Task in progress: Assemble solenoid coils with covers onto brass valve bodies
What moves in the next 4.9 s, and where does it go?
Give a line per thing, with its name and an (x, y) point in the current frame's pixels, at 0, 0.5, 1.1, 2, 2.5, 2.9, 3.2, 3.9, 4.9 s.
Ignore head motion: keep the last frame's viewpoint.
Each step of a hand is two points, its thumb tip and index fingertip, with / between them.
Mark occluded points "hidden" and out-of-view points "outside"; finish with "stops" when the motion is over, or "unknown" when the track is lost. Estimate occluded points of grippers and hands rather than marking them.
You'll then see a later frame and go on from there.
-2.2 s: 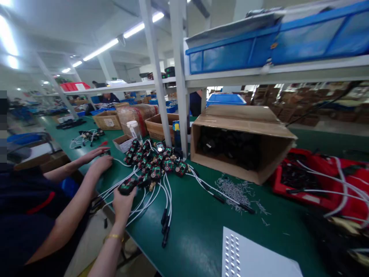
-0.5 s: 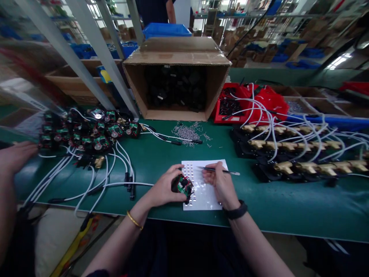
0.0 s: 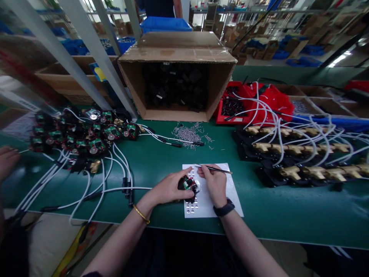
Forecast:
black actuator on brass valve with white cable: (188, 187) (188, 187) (174, 178) stops
black tweezers: (214, 168) (214, 169) (215, 173) (201, 178) (200, 177) (201, 177) (198, 189) hidden (221, 170)
left hand: (193, 194)/(194, 169) (192, 195)/(193, 170) (183, 191)/(170, 168) (184, 190)/(170, 167) (184, 190)/(170, 167) (184, 189)/(170, 167) (183, 186)/(169, 167) (181, 185)/(171, 166) (183, 186)/(171, 165)
right hand: (202, 164)/(202, 167) (201, 166)/(202, 169) (208, 170)/(207, 170) (192, 176)/(194, 176) (190, 175)/(193, 176) (190, 176)/(192, 175) (195, 190)/(188, 186) (192, 105)/(200, 100) (212, 176)/(217, 162)

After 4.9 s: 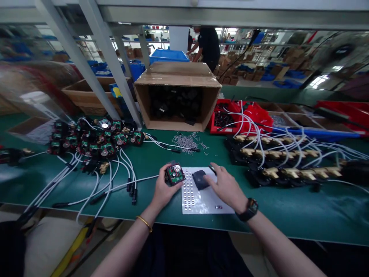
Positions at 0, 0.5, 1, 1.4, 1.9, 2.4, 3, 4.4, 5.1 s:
black actuator on brass valve with white cable: (175, 175) (178, 178) (184, 178) (174, 172) stops
black tweezers: (213, 169) (205, 170) (197, 171) (189, 172) (188, 170) (190, 170) hidden (197, 177) (198, 173)
black plastic cover: (200, 179) (204, 179) (188, 177) (177, 171) (176, 168) (176, 172) (200, 169) stops
left hand: (182, 183)/(171, 165) (187, 187)/(176, 168) (189, 186)/(185, 169) (183, 183)/(174, 164) (171, 160)/(176, 161) (181, 183)/(173, 163) (182, 180)/(173, 163) stops
right hand: (206, 174)/(210, 163) (208, 170)/(198, 170) (187, 179)/(186, 167) (180, 176)/(179, 168) (178, 174)/(178, 170) (177, 181)/(181, 160) (201, 172)/(204, 162) (183, 175)/(183, 174) (183, 172)/(182, 174)

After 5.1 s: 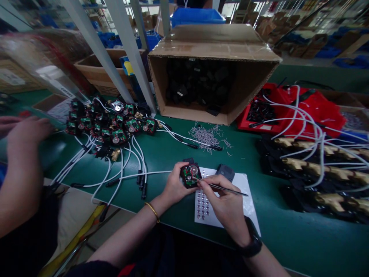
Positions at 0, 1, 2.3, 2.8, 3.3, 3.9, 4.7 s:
black actuator on brass valve with white cable: (190, 175) (191, 174) (202, 182) (197, 180) (191, 180) (192, 180) (213, 175)
black tweezers: (224, 189) (257, 173) hidden hidden (209, 181) (211, 180) (248, 169)
black plastic cover: (225, 172) (225, 172) (210, 181) (202, 179) (194, 179) (194, 179) hidden
left hand: (200, 187)/(188, 165) (199, 187)/(188, 164) (210, 199)/(202, 171) (206, 192)/(200, 167) (189, 167)/(195, 165) (188, 169)/(191, 161) (203, 158)/(204, 151)
right hand: (202, 183)/(202, 185) (248, 168)/(240, 172) (212, 181)/(215, 168) (201, 185)/(203, 164) (193, 188)/(194, 178) (196, 186)/(196, 174) (239, 169)/(234, 166)

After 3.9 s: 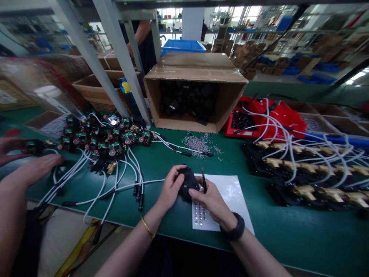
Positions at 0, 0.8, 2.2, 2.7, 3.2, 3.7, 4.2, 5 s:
black actuator on brass valve with white cable: (187, 185) (206, 179) stops
black tweezers: (204, 182) (236, 171) (220, 166) (217, 167) (227, 171) (222, 152) (230, 155) (229, 187)
left hand: (183, 174)/(185, 166) (196, 164)/(197, 157) unknown
right hand: (191, 189)/(191, 178) (229, 171)/(224, 168) (214, 173)/(213, 171) (214, 172)/(211, 169) (223, 171)/(220, 170) (220, 157)/(222, 155) (227, 160)/(224, 160) (223, 186)/(221, 186)

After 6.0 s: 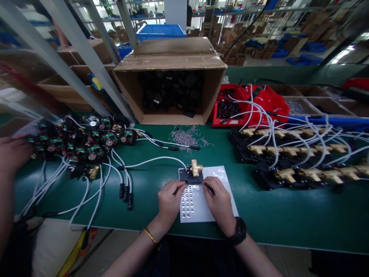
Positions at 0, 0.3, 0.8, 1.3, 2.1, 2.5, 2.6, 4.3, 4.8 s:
black actuator on brass valve with white cable: (192, 174) (192, 174) (192, 174) (192, 174) (192, 174) (193, 175) (199, 178) hidden hidden
left hand: (185, 186)/(186, 186) (184, 184)/(185, 185) (184, 183)/(185, 185) (185, 183)/(185, 185) (186, 184)/(182, 187) (168, 148)/(168, 145) (191, 140)/(188, 132) (86, 178)/(69, 176) (82, 164)/(71, 169)
right hand: (206, 186)/(202, 186) (205, 189)/(200, 189) (205, 191)/(200, 190) (205, 191)/(200, 189) (207, 186)/(204, 177) (197, 185)/(199, 171) (203, 187)/(207, 174) unknown

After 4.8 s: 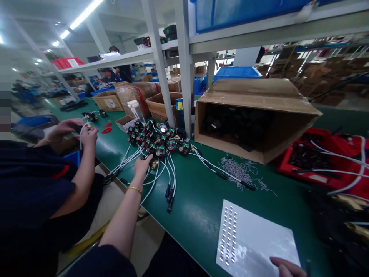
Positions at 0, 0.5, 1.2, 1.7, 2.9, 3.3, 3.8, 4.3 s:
black tweezers: hidden (303, 275) (250, 225) (304, 255) (272, 232) (262, 226) (259, 223) (258, 223)
black actuator on brass valve with white cable: (150, 161) (178, 189) (224, 216) (217, 207) (220, 211) (220, 207) stops
left hand: (152, 156)/(144, 157) (185, 195)/(169, 169) (230, 234)/(224, 204) (225, 222)/(220, 197) (226, 232)/(221, 200) (226, 226)/(216, 194) stops

